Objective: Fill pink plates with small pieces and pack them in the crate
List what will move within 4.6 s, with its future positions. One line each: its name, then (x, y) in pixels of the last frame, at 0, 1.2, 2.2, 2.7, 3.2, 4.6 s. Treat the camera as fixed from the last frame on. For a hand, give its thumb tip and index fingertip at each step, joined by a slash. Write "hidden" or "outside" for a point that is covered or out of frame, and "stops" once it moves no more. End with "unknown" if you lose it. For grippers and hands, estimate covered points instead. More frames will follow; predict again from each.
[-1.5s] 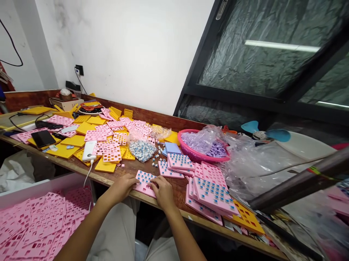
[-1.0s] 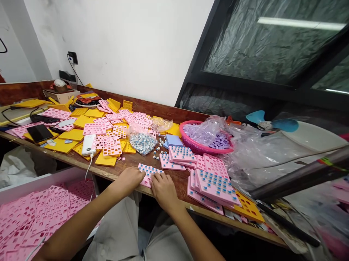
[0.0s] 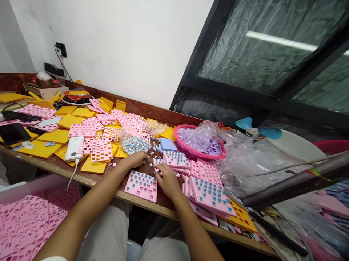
left hand: (145, 162)/(148, 164) (147, 175)/(147, 172) (146, 192)/(144, 190) (149, 167)/(146, 170) (148, 159)/(150, 160) (150, 157)/(152, 157)
right hand: (156, 172)/(151, 168) (157, 185)/(154, 182) (157, 182)/(155, 183) (156, 182)/(155, 184) (159, 157)/(157, 157) (162, 144)/(162, 140)

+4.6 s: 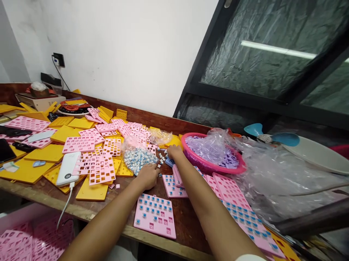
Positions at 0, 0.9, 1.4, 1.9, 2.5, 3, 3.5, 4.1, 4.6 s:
left hand: (158, 174)/(160, 173) (158, 174)/(159, 174) (157, 174)/(159, 174) (156, 173)/(159, 173) (156, 173)/(158, 173) (156, 174)/(158, 173) (156, 174)/(158, 173) (151, 170)/(154, 170) (152, 171)/(155, 167)

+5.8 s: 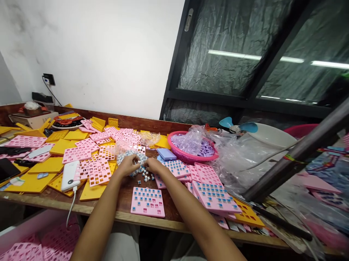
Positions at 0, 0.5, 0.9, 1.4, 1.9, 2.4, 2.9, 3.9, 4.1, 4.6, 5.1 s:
left hand: (138, 165)/(140, 162) (148, 167)/(148, 165) (151, 194)/(156, 187) (144, 213)/(147, 212) (146, 212)/(147, 212) (144, 209)/(146, 209) (144, 208)/(145, 211) unknown
right hand: (149, 170)/(144, 168) (160, 187)/(159, 187) (160, 205)/(159, 202) (162, 205)/(158, 205) (157, 213)/(157, 213) (136, 183)/(139, 182) (157, 199)/(150, 199) (157, 201)/(152, 198) (156, 202)/(151, 198) stops

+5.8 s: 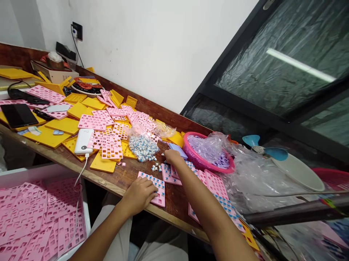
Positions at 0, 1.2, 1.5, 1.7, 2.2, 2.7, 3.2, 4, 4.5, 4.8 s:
left hand: (157, 193)/(157, 193) (158, 194)/(157, 195) (159, 194)/(157, 195) (158, 195)/(156, 197) (158, 167)/(158, 170) (163, 169)/(162, 170) (163, 198)/(164, 198) (165, 200)/(163, 200) stops

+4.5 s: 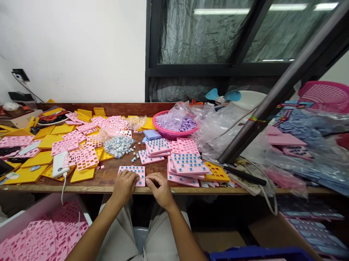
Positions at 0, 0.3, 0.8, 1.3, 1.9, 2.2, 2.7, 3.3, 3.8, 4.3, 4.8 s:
pink plate with blue switches: (132, 175) (132, 175) (132, 175) (132, 176) (136, 164) (156, 145) (159, 146) (160, 141) stops
pink plate with square holes: (188, 146) (188, 146) (188, 146) (188, 146) (188, 146) (187, 144) (187, 140) (136, 182) (132, 174) stops
left hand: (138, 178)/(138, 179) (139, 179)/(140, 179) (135, 189)/(134, 169) (134, 189)/(134, 167) (140, 174)/(139, 155) (161, 150)/(155, 136) (162, 158)/(158, 140) (133, 163)/(133, 161) (120, 168)/(121, 166) (119, 167)/(124, 165) (121, 167)/(126, 161)
right hand: (147, 180)/(145, 181) (147, 180)/(145, 181) (141, 185)/(142, 173) (132, 199)/(134, 174) (195, 172)/(193, 163) (184, 149)/(191, 145) (190, 143)/(192, 143) (142, 198)/(133, 182) (136, 160)/(135, 161) (128, 165)/(124, 164) (127, 166)/(122, 165)

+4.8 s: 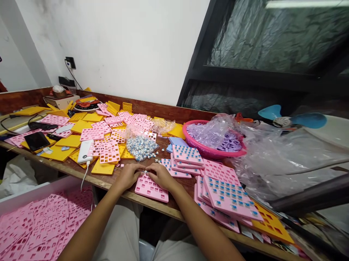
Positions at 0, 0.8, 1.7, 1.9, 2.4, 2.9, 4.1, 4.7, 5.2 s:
left hand: (142, 172)/(148, 167) (146, 181)/(147, 171) (150, 157)/(151, 158) (148, 158)/(151, 157) (144, 174)/(146, 172) (143, 173)/(146, 173) (145, 164)/(147, 163) (153, 156)/(154, 156) (149, 180)/(152, 179)
right hand: (148, 173)/(143, 170) (148, 173)/(145, 173) (156, 162)/(157, 162) (158, 162)/(156, 160) (155, 171)/(150, 169) (154, 173)/(151, 172) (164, 166)/(161, 163) (161, 165)/(160, 163) (160, 175)/(154, 174)

